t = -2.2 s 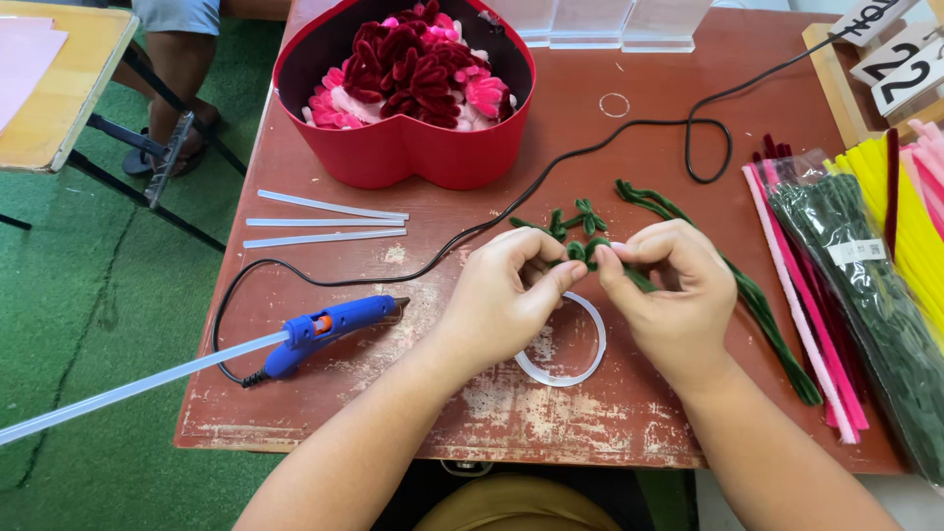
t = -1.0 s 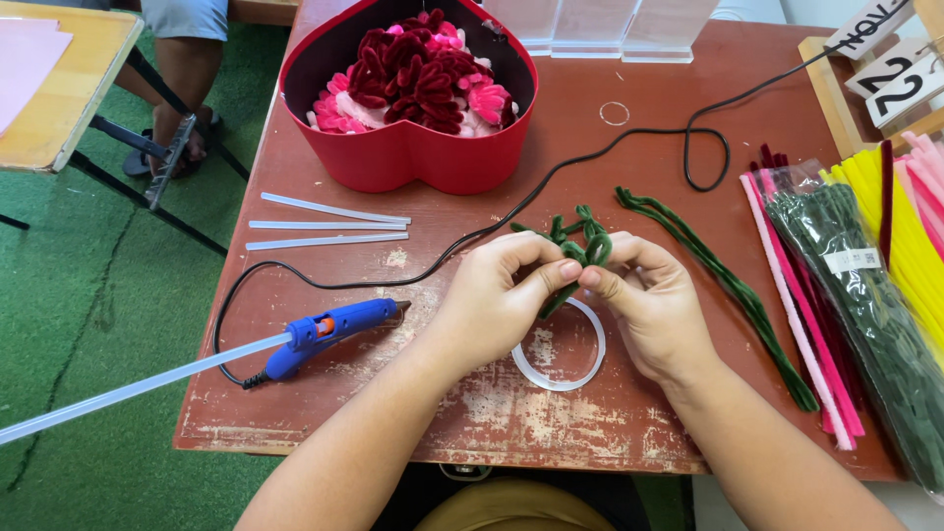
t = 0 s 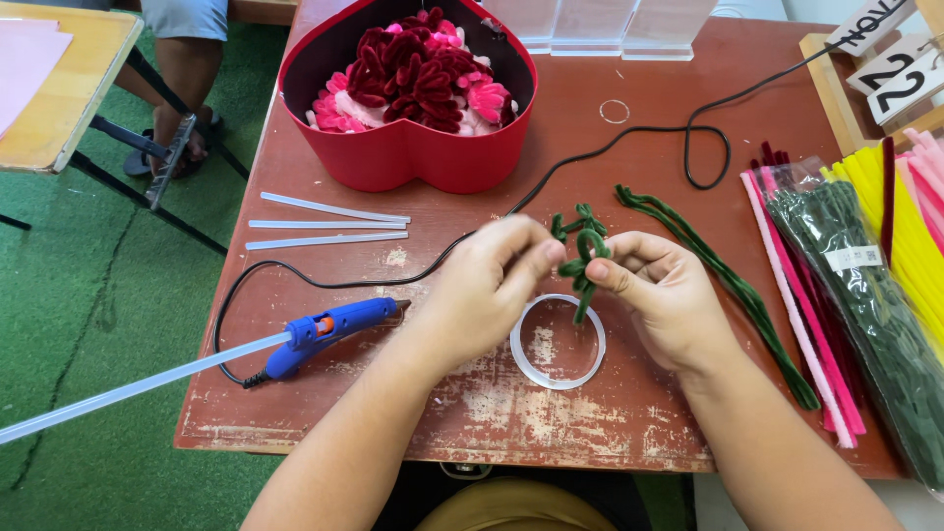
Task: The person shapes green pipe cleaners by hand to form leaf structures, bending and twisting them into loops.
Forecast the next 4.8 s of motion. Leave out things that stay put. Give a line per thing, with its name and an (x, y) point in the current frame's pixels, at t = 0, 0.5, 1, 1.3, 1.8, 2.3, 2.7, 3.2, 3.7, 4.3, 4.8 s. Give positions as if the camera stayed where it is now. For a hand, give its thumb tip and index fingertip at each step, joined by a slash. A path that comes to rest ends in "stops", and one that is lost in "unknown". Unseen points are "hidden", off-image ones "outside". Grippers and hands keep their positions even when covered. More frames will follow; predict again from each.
green pipe cleaner leaf: (586, 265) (589, 300) (597, 272) (592, 257) (599, 256) (597, 257) (600, 256) (599, 262) (599, 277) (604, 257) (607, 257)
left hand: (552, 248)/(558, 260) (572, 287)/(585, 280) (583, 280)/(584, 265) (567, 253)/(574, 241) (574, 259)/(587, 255) (573, 259)/(578, 256) (571, 275)/(587, 258) (572, 280)/(581, 266) (569, 278)/(566, 282) (581, 273)/(594, 258) (576, 277)/(585, 264)
right hand: (590, 261)/(594, 251) (593, 295)/(582, 279) (599, 273)/(603, 248) (582, 276)/(577, 258) (595, 268)/(592, 252) (598, 266)/(592, 250) (608, 257)/(601, 252) (604, 260)/(599, 252) (580, 283)/(594, 267) (610, 255)/(600, 255) (604, 260)/(600, 254)

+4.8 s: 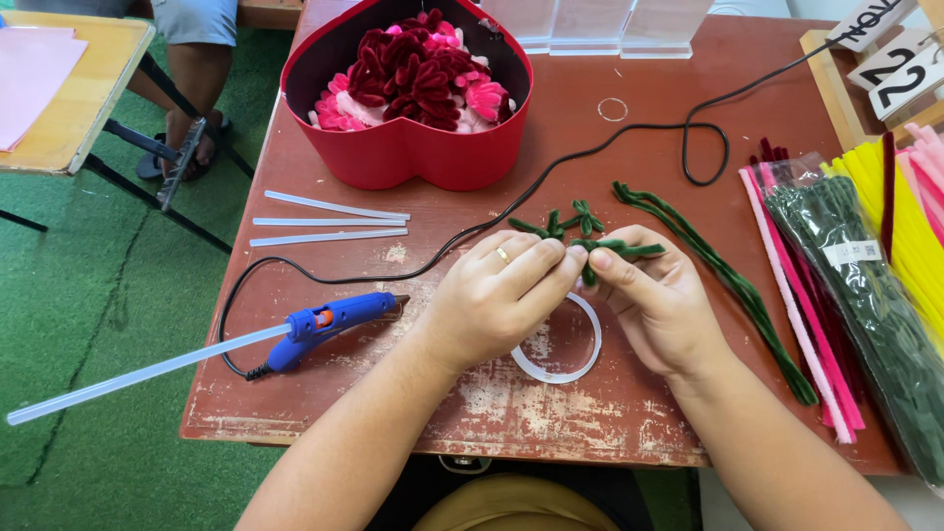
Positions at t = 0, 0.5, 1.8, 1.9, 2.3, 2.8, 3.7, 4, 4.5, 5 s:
green pipe cleaner leaf: (600, 252) (590, 259) (586, 233) (581, 241) (577, 249) (569, 247) (567, 259) (578, 242) (581, 244) (584, 272)
left hand: (567, 270)/(576, 258) (564, 263)/(563, 267) (560, 230)/(559, 230) (557, 239)/(557, 240) (571, 245)/(567, 234) (569, 253)/(568, 242) (562, 267)/(562, 257) (579, 264)/(577, 239) (579, 258)/(579, 235) (581, 269)/(584, 253)
right hand: (599, 256)/(595, 250) (582, 260)/(592, 249) (587, 252)/(590, 225) (576, 263)/(609, 200) (584, 255)/(589, 238) (591, 247)/(593, 237) (577, 268)/(581, 259) (590, 248)/(593, 242) (593, 255)/(594, 253) (591, 270)/(566, 271)

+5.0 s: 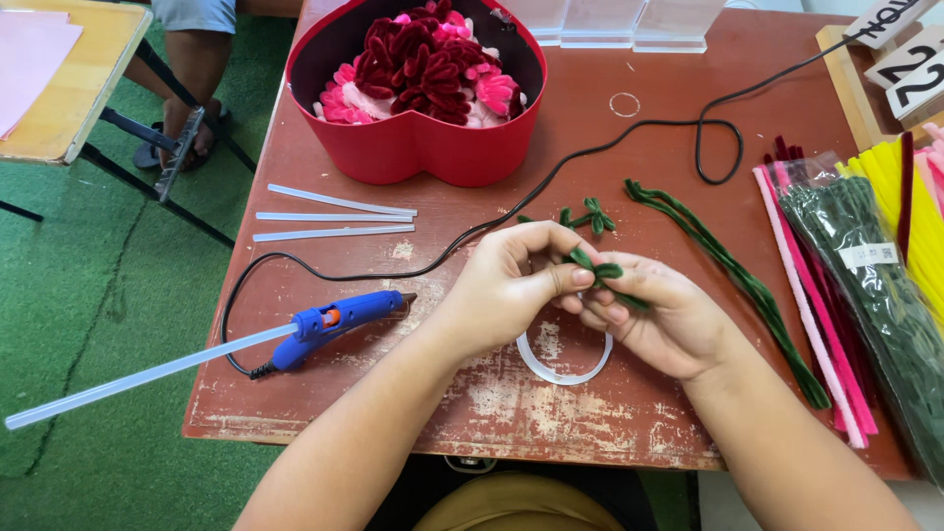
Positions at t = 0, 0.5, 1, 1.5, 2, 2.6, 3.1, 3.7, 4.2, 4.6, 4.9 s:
green pipe cleaner leaf: (596, 273) (577, 252) (581, 268) (577, 253) (578, 253) (583, 273) (593, 257) (597, 251) (599, 252) (594, 261) (592, 258)
left hand: (594, 270)/(597, 254) (573, 255)/(578, 244) (576, 268)/(578, 256) (571, 257)/(574, 250) (572, 257)/(573, 249) (571, 275)/(573, 264) (572, 267)/(574, 213) (569, 252)/(561, 257) (580, 241)/(567, 239) (578, 246)/(562, 258) (570, 244)/(562, 261)
right hand: (603, 270)/(577, 271) (590, 270)/(595, 258) (586, 280)/(569, 287) (584, 274)/(591, 266) (589, 271)/(583, 266) (577, 286)/(569, 295) (596, 270)/(600, 253) (594, 257)/(597, 254) (597, 255)/(603, 251) (581, 272)/(593, 259) (591, 264)/(602, 254)

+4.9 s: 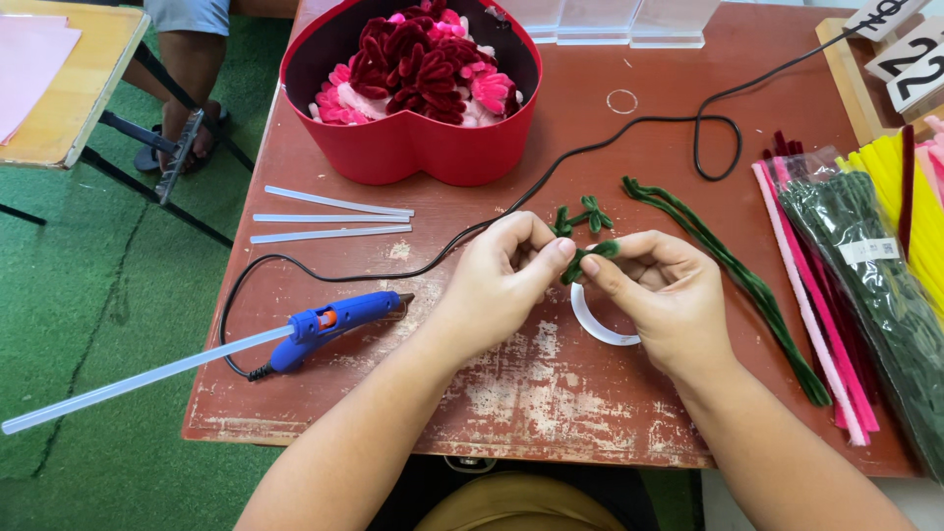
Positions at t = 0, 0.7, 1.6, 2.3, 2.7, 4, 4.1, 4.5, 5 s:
green pipe cleaner leaf: (587, 257) (595, 243) (595, 239) (585, 245) (584, 239) (578, 245) (582, 242) (588, 246) (591, 241)
left hand: (565, 242)/(557, 260) (588, 241)/(584, 215) (573, 235)/(571, 239) (569, 235)/(573, 233) (569, 234)/(571, 239) (565, 225)/(563, 216) (566, 229)/(566, 230) (564, 235)/(562, 250) (568, 231)/(581, 218)
right hand: (586, 263)/(598, 252) (593, 253)/(596, 237) (606, 247)/(610, 227) (589, 255)/(599, 240) (593, 246)/(596, 232) (580, 264)/(581, 243) (585, 258)/(590, 244) (586, 253)/(600, 236) (608, 246)/(608, 236)

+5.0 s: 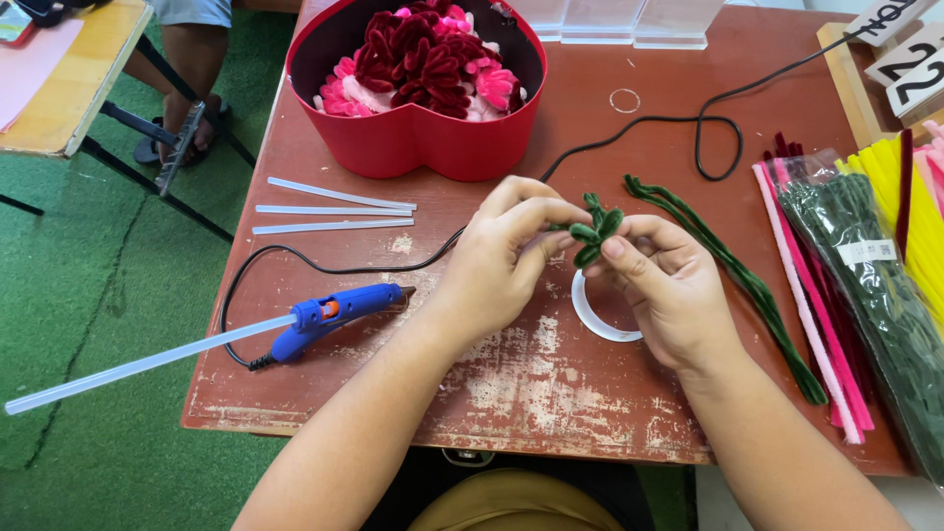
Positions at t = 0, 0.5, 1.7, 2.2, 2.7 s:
green pipe cleaner leaf: (594, 237) (587, 244) (553, 229) (554, 230) hidden
long green pipe cleaner: (740, 270) (740, 270) (690, 221) (699, 226) (617, 225)
left hand: (572, 227)/(585, 213) (570, 240)/(574, 243) (504, 238)/(535, 207) (524, 212)/(543, 190) (567, 227)/(571, 204)
right hand: (611, 243)/(610, 233) (610, 250)/(604, 235) (683, 229)/(689, 209) (681, 223)/(687, 218) (645, 227)/(647, 222)

